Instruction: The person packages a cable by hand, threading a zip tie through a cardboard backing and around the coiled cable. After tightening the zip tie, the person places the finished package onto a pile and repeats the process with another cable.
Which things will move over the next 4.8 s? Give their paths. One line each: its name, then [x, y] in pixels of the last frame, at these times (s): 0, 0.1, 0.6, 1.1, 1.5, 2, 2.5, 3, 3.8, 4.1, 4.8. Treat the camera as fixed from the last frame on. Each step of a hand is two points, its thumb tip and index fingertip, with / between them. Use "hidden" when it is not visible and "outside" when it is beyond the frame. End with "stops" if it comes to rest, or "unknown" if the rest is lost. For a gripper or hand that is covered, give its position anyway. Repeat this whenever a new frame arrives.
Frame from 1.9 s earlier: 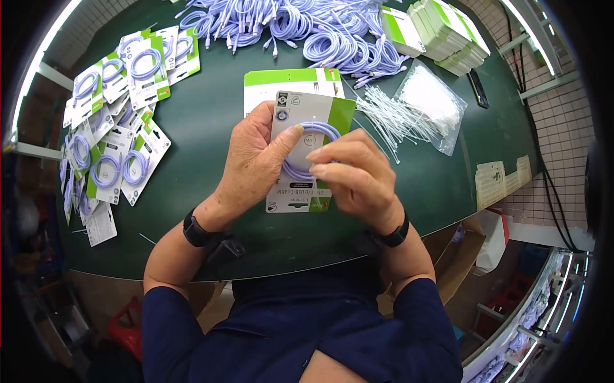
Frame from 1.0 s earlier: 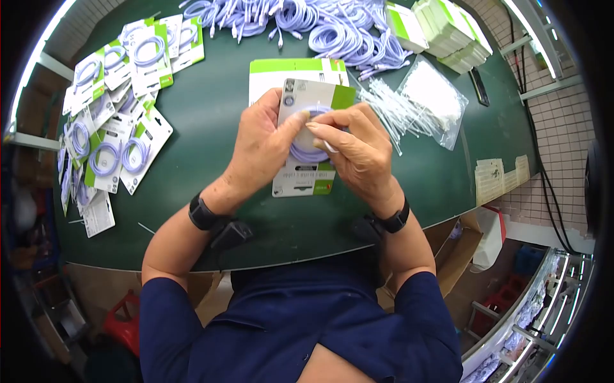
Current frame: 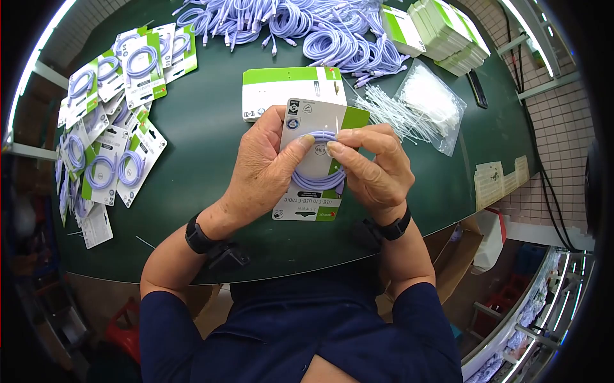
green and white cardboard backing card: [318, 161] [318, 161] [317, 161] [315, 162] [315, 160] [315, 160] [315, 160] [314, 161] [310, 160] [333, 175] [334, 182]
coiled purple cable: [319, 161] [318, 161] [318, 160] [317, 160] [317, 159] [317, 160] [316, 160] [316, 162] [314, 161] [333, 178] [337, 185]
white zip tie: [337, 134] [333, 135] [330, 139] [329, 138] [325, 139] [327, 140] [327, 140] [326, 144] [327, 140] [337, 157] [344, 173]
left hand: [310, 137]/[313, 119] [310, 137]/[312, 118] [308, 136]/[310, 118] [309, 137]/[311, 119] [308, 136]/[310, 119] [309, 136]/[309, 119] [309, 137]/[310, 119] [313, 143]/[310, 126] [313, 143]/[312, 124] [327, 159]/[328, 136] [331, 169]/[330, 146]
right hand: [332, 152]/[332, 146] [331, 155]/[329, 151] [331, 157]/[328, 154] [330, 155]/[327, 151] [328, 154]/[327, 149] [329, 153]/[334, 145] [328, 153]/[333, 147] [330, 140]/[332, 133] [338, 137]/[339, 122] [364, 118]/[355, 110] [353, 148]/[343, 147]

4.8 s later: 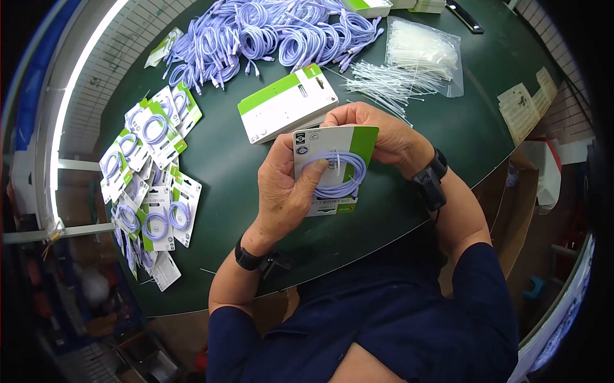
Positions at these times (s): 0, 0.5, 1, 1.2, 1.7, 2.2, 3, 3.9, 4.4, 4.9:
green and white cardboard backing card: [332, 172] [329, 174] [313, 180] [297, 165] [294, 163] [315, 133] [320, 137] [317, 142] [317, 142] [313, 146]
coiled purple cable: [335, 174] [331, 177] [317, 181] [299, 163] [295, 157] [312, 126] [317, 128] [316, 134] [316, 132] [310, 132]
white zip tie: [338, 161] [334, 155] [322, 128] [289, 141] [284, 132] [305, 101] [309, 106] [308, 111] [311, 108] [302, 109]
left hand: [324, 162]/[315, 142] [329, 168]/[315, 142] [315, 154]/[300, 141] [282, 132]/[275, 129] [280, 133]/[266, 113] [319, 155]/[307, 126] [327, 158]/[326, 149] [296, 132]/[292, 117] [301, 130]/[304, 123] [275, 120]/[299, 113]
right hand: [333, 135]/[331, 137] [323, 121]/[337, 118] [325, 105]/[331, 107] [332, 95]/[325, 102] [306, 141]/[297, 134] [326, 108]/[318, 111] [325, 109]/[317, 105] [318, 117]/[328, 72] [324, 114]/[329, 70] [323, 117]/[313, 119]

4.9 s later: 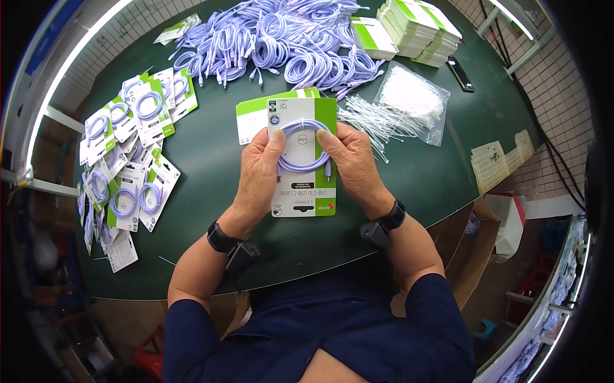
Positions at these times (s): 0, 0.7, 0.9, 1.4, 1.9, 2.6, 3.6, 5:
green and white cardboard backing card: [303, 158] [304, 153] [307, 151] [311, 153] [313, 155] [306, 161] [301, 168] [147, 105]
coiled purple cable: [303, 146] [304, 143] [307, 141] [310, 143] [310, 145] [306, 153] [303, 161] [147, 100]
white zip tie: [302, 124] [306, 122] [312, 120] [315, 123] [310, 124] [300, 131] [295, 142] hidden
left hand: [277, 127]/[298, 127] [314, 170]/[314, 160] [321, 168]/[317, 159] [321, 168]/[322, 158] [309, 171]/[310, 166] [275, 156]/[278, 148] [286, 196]/[286, 172] [133, 140]/[120, 118]
right hand: [319, 135]/[308, 135] [321, 129]/[313, 134] [325, 131]/[316, 134] [327, 129]/[321, 136] [326, 131]/[321, 138] [320, 138]/[313, 140] [312, 151]/[309, 146] unknown

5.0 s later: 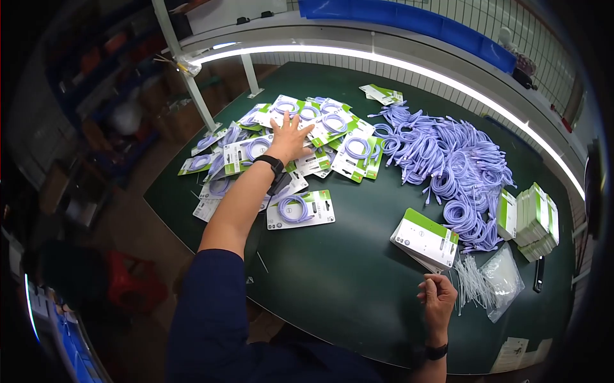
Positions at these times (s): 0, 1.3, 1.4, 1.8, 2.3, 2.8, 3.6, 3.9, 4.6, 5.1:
coiled purple cable: hidden hidden hidden [389, 140] [391, 153] [438, 213] [447, 281] [449, 279] [444, 274] [434, 271]
left hand: [310, 153]/[313, 127] [362, 176]/[363, 160] [361, 172]/[359, 160] [384, 150]/[387, 145] [389, 157]/[390, 152] [426, 225]/[432, 219] [424, 292]/[439, 291] [428, 291]/[440, 289] [450, 269]/[446, 275] [434, 243]/[432, 264]

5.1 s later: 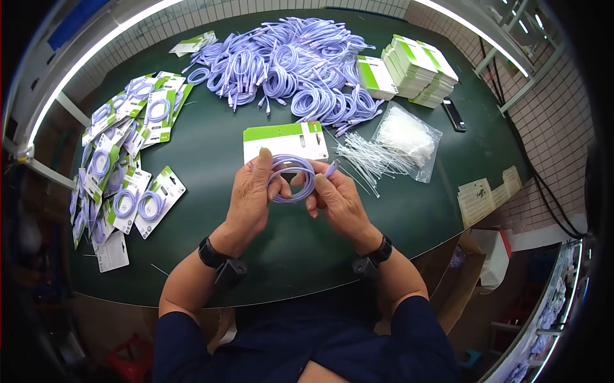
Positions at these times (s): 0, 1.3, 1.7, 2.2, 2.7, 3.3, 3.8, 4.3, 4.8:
coiled purple cable: [290, 178] [299, 182] [303, 187] [292, 186] [300, 176] [299, 184] [299, 178] [300, 181] [304, 183]
left hand: [263, 150]/[285, 171] [299, 175]/[301, 155] [302, 185]/[307, 161] [294, 178]/[301, 159] [294, 174]/[281, 147] [295, 176]/[295, 159] [291, 167]/[295, 152] [287, 164]/[300, 156] [288, 160]/[304, 159]
right hand: [320, 171]/[299, 167] [318, 170]/[307, 155] [324, 164]/[309, 157] [306, 176]/[296, 168] [320, 168]/[310, 158] [311, 177]/[305, 160] [317, 173]/[308, 155] [323, 169]/[308, 156] [332, 163]/[308, 157]

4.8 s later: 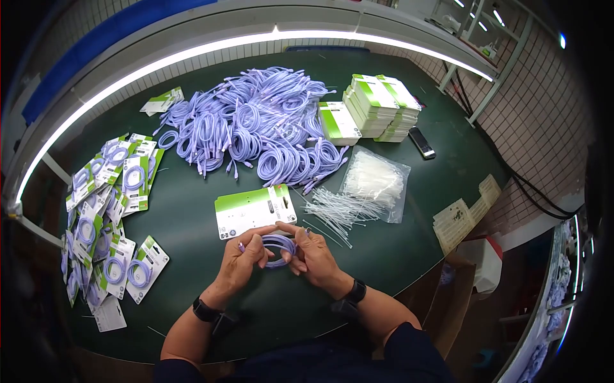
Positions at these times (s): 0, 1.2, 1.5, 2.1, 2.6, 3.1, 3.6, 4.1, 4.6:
coiled purple cable: [274, 251] [266, 267] [269, 284] [263, 277] [261, 283] [262, 270] [263, 272] [267, 271] [266, 269]
left hand: [257, 233]/[272, 227] [267, 258]/[270, 244] [262, 275]/[269, 268] [266, 267]/[271, 262] [253, 263]/[271, 262] [246, 253]/[261, 243] [258, 263]/[268, 252] [261, 270]/[262, 244] [256, 258]/[263, 244]
right hand: [298, 230]/[276, 225] [275, 261]/[280, 276] [278, 276]/[284, 296] [269, 269]/[276, 284] [269, 277]/[282, 290] [270, 260]/[277, 277] [268, 261]/[276, 277] [274, 267]/[284, 282] [273, 263]/[272, 274]

